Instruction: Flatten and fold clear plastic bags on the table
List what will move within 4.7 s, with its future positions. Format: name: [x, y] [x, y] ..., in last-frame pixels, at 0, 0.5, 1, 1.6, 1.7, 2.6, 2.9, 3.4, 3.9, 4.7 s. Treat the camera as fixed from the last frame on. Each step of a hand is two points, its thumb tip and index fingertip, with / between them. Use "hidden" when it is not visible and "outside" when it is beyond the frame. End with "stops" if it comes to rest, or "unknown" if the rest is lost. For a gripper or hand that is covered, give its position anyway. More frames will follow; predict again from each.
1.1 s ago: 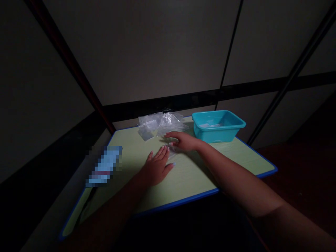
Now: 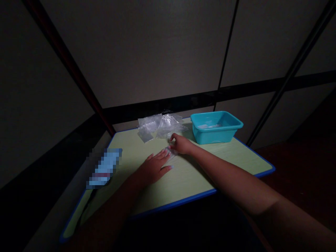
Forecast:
left hand: [170, 167]/[171, 155] [161, 150]/[164, 147] [163, 155]/[166, 148] [159, 152]/[162, 149] [161, 157]/[165, 153] [162, 159]/[165, 158] [164, 161]/[167, 157] [164, 161]/[167, 158] stops
right hand: [169, 147]/[171, 141] [171, 147]/[170, 141] [169, 147]/[169, 141] [171, 145]/[170, 139] [171, 144]/[170, 139] [174, 142]/[171, 139] [173, 142]/[171, 140] [173, 142]/[171, 139] [171, 140]/[169, 136] [161, 146]/[157, 144]

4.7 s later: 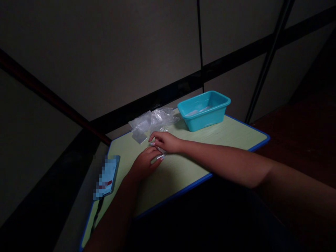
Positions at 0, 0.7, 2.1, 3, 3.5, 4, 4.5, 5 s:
clear plastic bag: [160, 150] [160, 153] [156, 154] [155, 155] [155, 157] [156, 157] [158, 154] [159, 152]
left hand: [162, 158]/[165, 155] [162, 159]/[166, 152] [148, 147]/[146, 149] [148, 153]/[150, 151] [148, 153]/[151, 151] [147, 151]/[149, 149] [156, 156]/[157, 148] [158, 156]/[154, 148]
right hand: [153, 144]/[150, 143] [162, 166]/[153, 147] [164, 155]/[152, 146] [155, 154]/[148, 146] [158, 158]/[149, 149] unknown

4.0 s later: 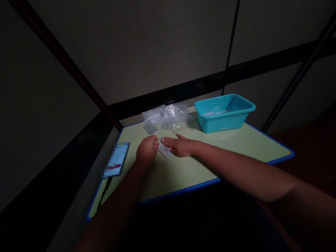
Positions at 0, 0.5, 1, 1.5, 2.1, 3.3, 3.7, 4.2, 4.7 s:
left hand: [157, 144]/[159, 141] [165, 150]/[166, 143] [166, 151]/[163, 142] [168, 151]/[163, 142] [169, 152]/[162, 142] [169, 156]/[165, 141] unknown

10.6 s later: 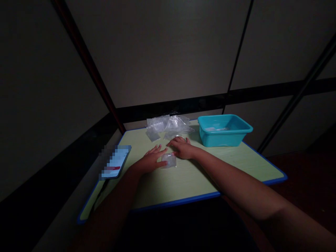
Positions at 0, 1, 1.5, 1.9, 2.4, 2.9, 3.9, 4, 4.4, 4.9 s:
left hand: [168, 163]/[167, 149] [165, 156]/[159, 144] [159, 146]/[158, 140] [157, 143]/[157, 136] [156, 142]/[156, 134] [137, 133]/[153, 137] [141, 132]/[142, 145] [147, 134]/[152, 146] [157, 139]/[173, 152] [139, 133]/[157, 135]
right hand: [173, 154]/[168, 145] [165, 162]/[158, 149] [161, 175]/[154, 162] [168, 150]/[163, 139] [161, 169]/[155, 157] [181, 128]/[170, 133] [180, 130]/[168, 140] [179, 131]/[166, 141] [182, 130]/[166, 138] [182, 130]/[166, 138]

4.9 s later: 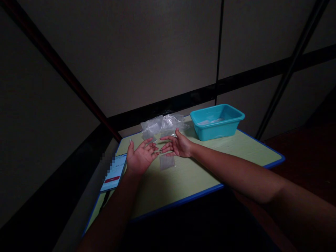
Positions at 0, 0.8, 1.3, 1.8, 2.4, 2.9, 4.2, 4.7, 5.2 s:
clear plastic bag: [167, 162] [167, 162] [167, 162] [167, 161] [167, 161] [167, 162] [167, 161] [166, 161] [164, 156]
left hand: [132, 139]/[151, 138] [128, 137]/[138, 148] [165, 169]/[164, 153] [165, 165]/[163, 151] [165, 156]/[158, 143] [162, 153]/[155, 142] [169, 168]/[160, 145] [155, 143]/[157, 140] [158, 145]/[163, 145]
right hand: [176, 128]/[161, 139] [174, 125]/[166, 136] [171, 165]/[164, 147] [172, 169]/[165, 149] [169, 168]/[163, 146] [170, 169]/[164, 147] [170, 160]/[168, 155] [170, 156]/[170, 155] [167, 151]/[169, 150]

